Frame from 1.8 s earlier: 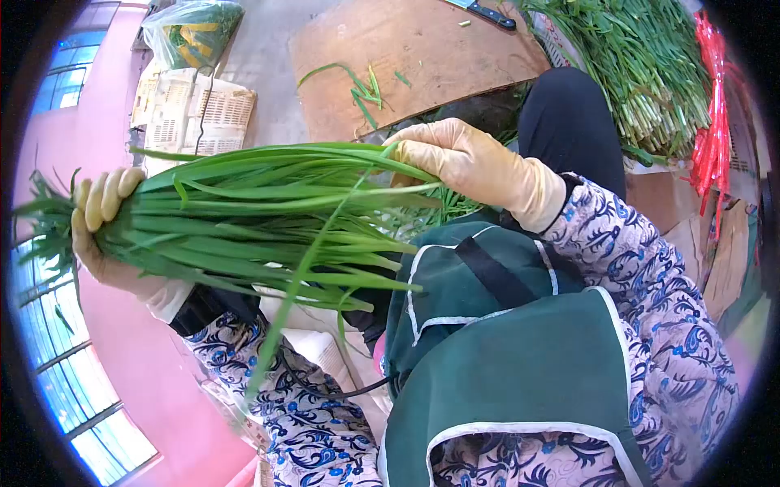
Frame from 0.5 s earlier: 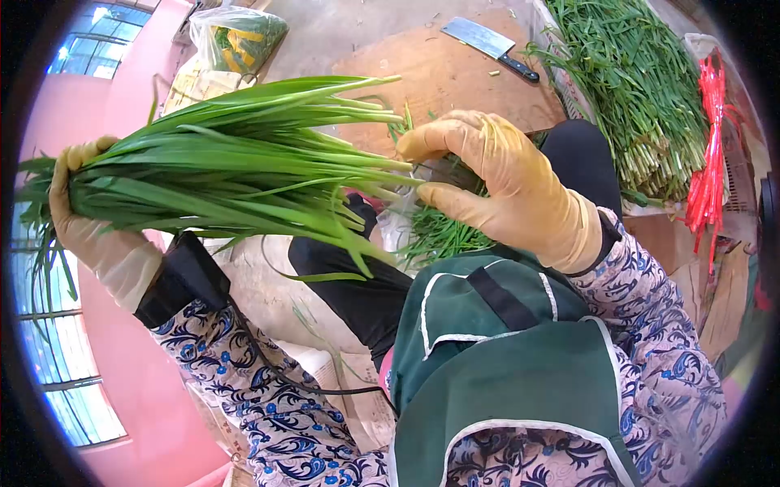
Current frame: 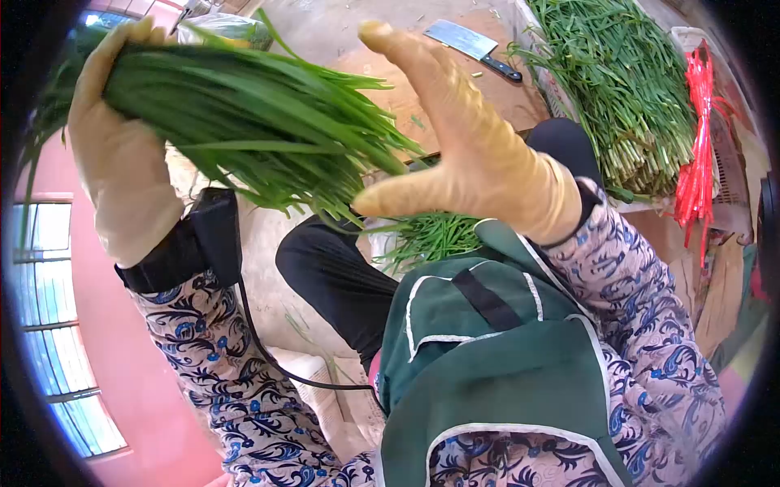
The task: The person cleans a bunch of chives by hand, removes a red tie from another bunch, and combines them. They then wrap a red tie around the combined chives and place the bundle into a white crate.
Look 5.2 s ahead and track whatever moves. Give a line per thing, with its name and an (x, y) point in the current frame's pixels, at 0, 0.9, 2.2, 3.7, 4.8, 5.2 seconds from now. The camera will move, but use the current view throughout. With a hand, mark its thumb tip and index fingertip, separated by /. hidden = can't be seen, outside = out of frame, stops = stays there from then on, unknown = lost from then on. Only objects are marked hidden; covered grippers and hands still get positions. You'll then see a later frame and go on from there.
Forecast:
bunch of green chives: (232, 116) (412, 90) (521, 126) (443, 98) (398, 120) (392, 117)
left hand: (130, 53)/(138, 26) outside (446, 238)/(440, 208) (467, 272)/(466, 269) (382, 166)/(373, 152) (402, 188)/(354, 159)
right hand: (368, 188)/(379, 34) (360, 38)/(367, 14) (567, 16)/outside outside (398, 74)/(426, 67) (427, 187)/(458, 185)

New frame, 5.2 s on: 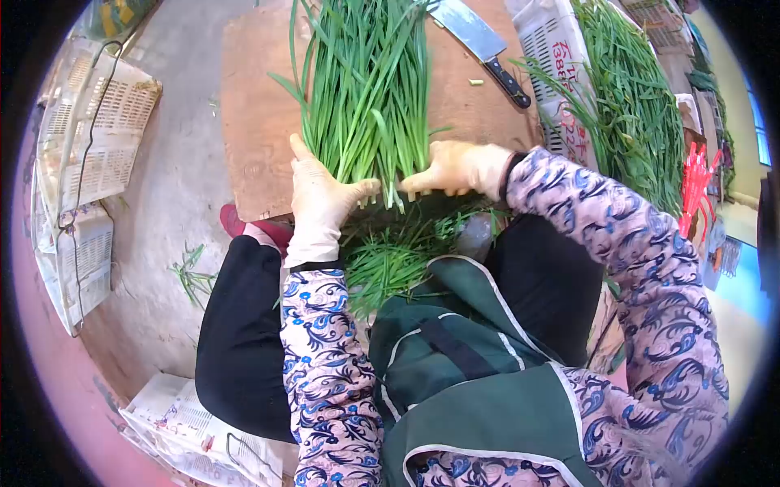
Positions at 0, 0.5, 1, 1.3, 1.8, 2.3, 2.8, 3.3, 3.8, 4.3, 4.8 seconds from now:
bunch of green chives: (363, 91) (338, 87) (336, 91) (337, 91) (333, 98) (336, 105) (337, 109) (340, 110) (341, 106) (345, 99) (342, 105)
left hand: (366, 182)/(298, 139) (313, 160)/(322, 156) (346, 162)/(341, 148) (337, 164)/(328, 151) (335, 165)/(325, 152) (330, 168)/(325, 155) (332, 167)/(325, 154) (330, 166)/(330, 157) (334, 167)/(326, 156) (358, 173)/(322, 148) (346, 176)/(320, 150)
right hand: (408, 188)/(432, 182) (373, 160)/(375, 153) (360, 136)/(358, 169) (381, 129)/(416, 136) (359, 105)/(364, 115) (392, 216)/(400, 203) (384, 154)/(387, 157) (391, 236)/(387, 234) (394, 217)/(419, 218) (370, 204)/(363, 221) (370, 199)/(361, 219)

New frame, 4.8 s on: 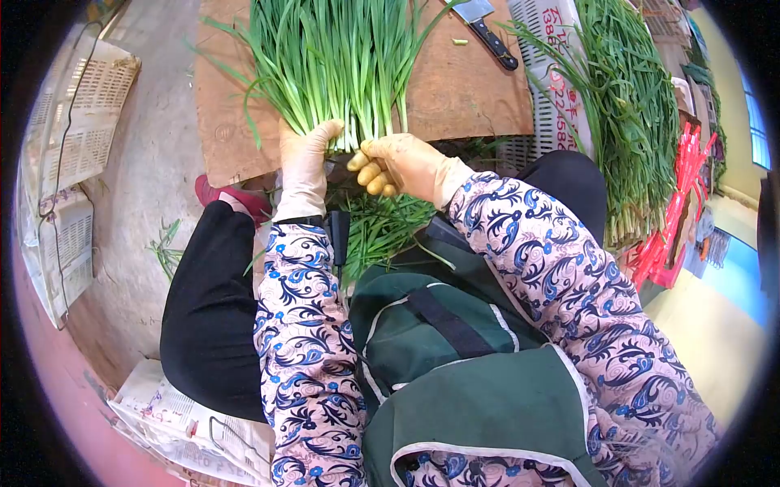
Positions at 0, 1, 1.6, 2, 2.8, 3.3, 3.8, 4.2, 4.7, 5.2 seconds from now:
bunch of green chives: (335, 55) (326, 38) (324, 42) (315, 40) (319, 35) (316, 18) (315, 28) (316, 25) (327, 24) (313, 32)
bundle of red ties: (682, 197) (682, 197) (682, 197) (682, 197) (682, 197) (682, 197) (682, 197) (682, 197) (682, 197) (641, 193)
left hand: (338, 125)/(311, 101) (322, 111)/(322, 97) (308, 115)/(316, 103) (341, 104)/(335, 96) (344, 116)/(284, 103) (363, 91)/(286, 71) (360, 96)/(271, 83) (348, 98)/(286, 68) (330, 122)/(275, 94) (355, 123)/(308, 83)
right hand: (362, 148)/(353, 169) (333, 98)/(356, 88) (366, 83)/(372, 77) (350, 90)/(360, 92) (375, 94)/(395, 93) (368, 94)/(379, 85) (373, 93)/(385, 95) (373, 109)/(382, 107) (696, 225)/(697, 219) (633, 267)/(625, 262)

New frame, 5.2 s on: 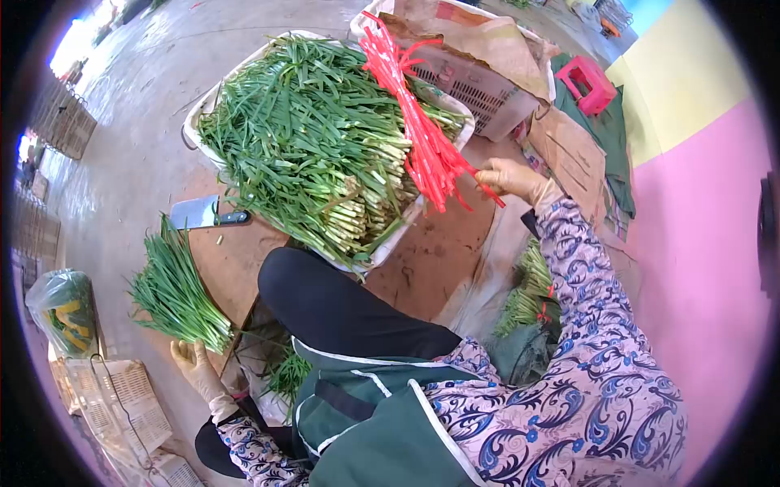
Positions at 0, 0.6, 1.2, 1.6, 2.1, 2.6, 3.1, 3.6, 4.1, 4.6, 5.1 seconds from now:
bunch of green chives: (178, 292) (178, 292) (178, 292) (178, 292) (178, 292) (178, 292) (178, 292) (178, 292) (174, 302) (177, 299) (169, 306)
bundle of red ties: (414, 122) (411, 119) (426, 119) (422, 122) (413, 91) (266, 104) (191, 226) stops
single red tie: hidden hidden (427, 198) (426, 224) (128, 317) (156, 310) (180, 281) (178, 286) (199, 267) (208, 272) (214, 283)
left hand: (195, 341)/(174, 339) (399, 221)/(391, 195) (429, 208)/(431, 217) (430, 263)/(421, 272) (157, 371)/(159, 367) (179, 364)/(181, 354) (208, 345)/(215, 337) (206, 359)/(215, 359) (207, 323)/(187, 349) (214, 335)/(184, 349) (201, 346)/(187, 346)
right hand: (481, 176)/(478, 179) (424, 218)/(413, 229) (452, 126)/(459, 128) (415, 122)/(418, 121) (389, 67)/(388, 75) (218, 95)/(229, 89) (175, 301)/(184, 314) (174, 321)/(181, 324) (187, 259)/(197, 252) (195, 260)/(202, 253) (214, 268)/(217, 265)

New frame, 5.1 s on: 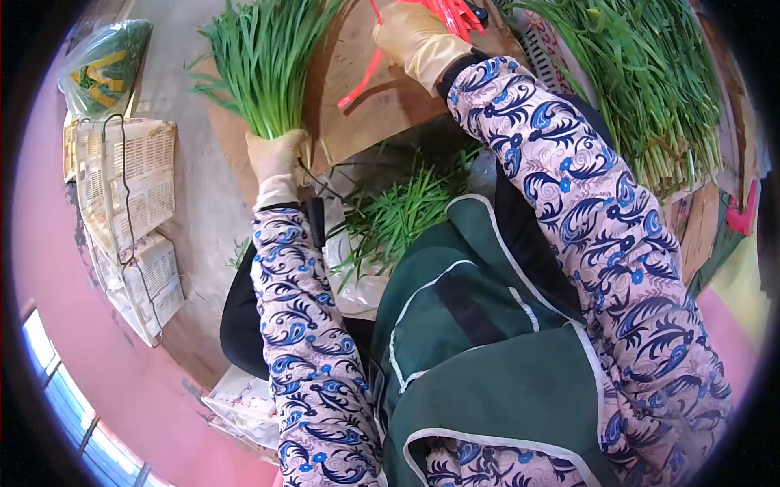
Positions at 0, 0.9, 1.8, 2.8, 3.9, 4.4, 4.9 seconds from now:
bunch of green chives: (266, 61) (295, 72) (273, 76) (283, 78) (267, 76) stops
single red tie: (375, 58) (359, 76) (273, 53) (323, 59) (319, 105) (323, 117) (356, 89)
left hand: (297, 132)/(272, 124) (335, 139)/(270, 124) (315, 131)/(267, 121) (324, 135)/(277, 124) (299, 124)/(281, 117) (296, 126)/(287, 118) (293, 129)/(277, 116)
right hand: (391, 41)/(396, 41) (376, 37)/(378, 35) (313, 84)/(310, 75) (332, 80)/(334, 77) (312, 64)/(309, 70) (329, 96)/(333, 93) (345, 99)/(329, 103)

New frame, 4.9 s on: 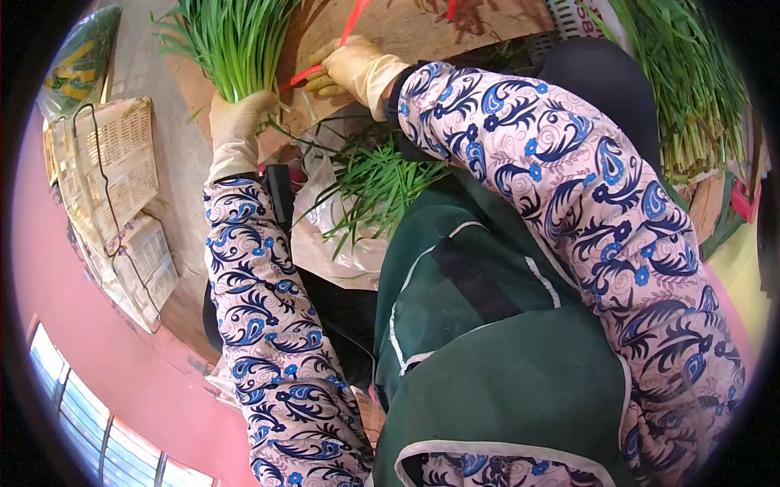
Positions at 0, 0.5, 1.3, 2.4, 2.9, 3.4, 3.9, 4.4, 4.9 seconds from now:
bunch of green chives: (235, 44) (243, 47) (251, 43) (254, 3) (268, 10) (275, 72) (265, 48) (257, 40) (268, 45)
single red tie: (339, 44) (302, 30) (331, 39) (248, 116) (239, 118) (374, 117) (323, 109) (327, 43) (336, 46)
left hand: (269, 94)/(250, 81) (284, 93)/(227, 84) (290, 99)/(231, 82) (295, 84)/(272, 87) (313, 75)/(298, 81) (294, 95)/(250, 88) (295, 96)/(243, 87) (286, 98)/(235, 86) (306, 98)/(238, 89)
right hand: (326, 55)/(309, 61) (283, 69)/(290, 76) (312, 71)/(297, 71) (220, 117)/(235, 110) (246, 106)/(244, 100) (213, 61)/(218, 53) (374, 127)/(406, 88) (369, 30)/(372, 42) (383, 36)/(392, 48)

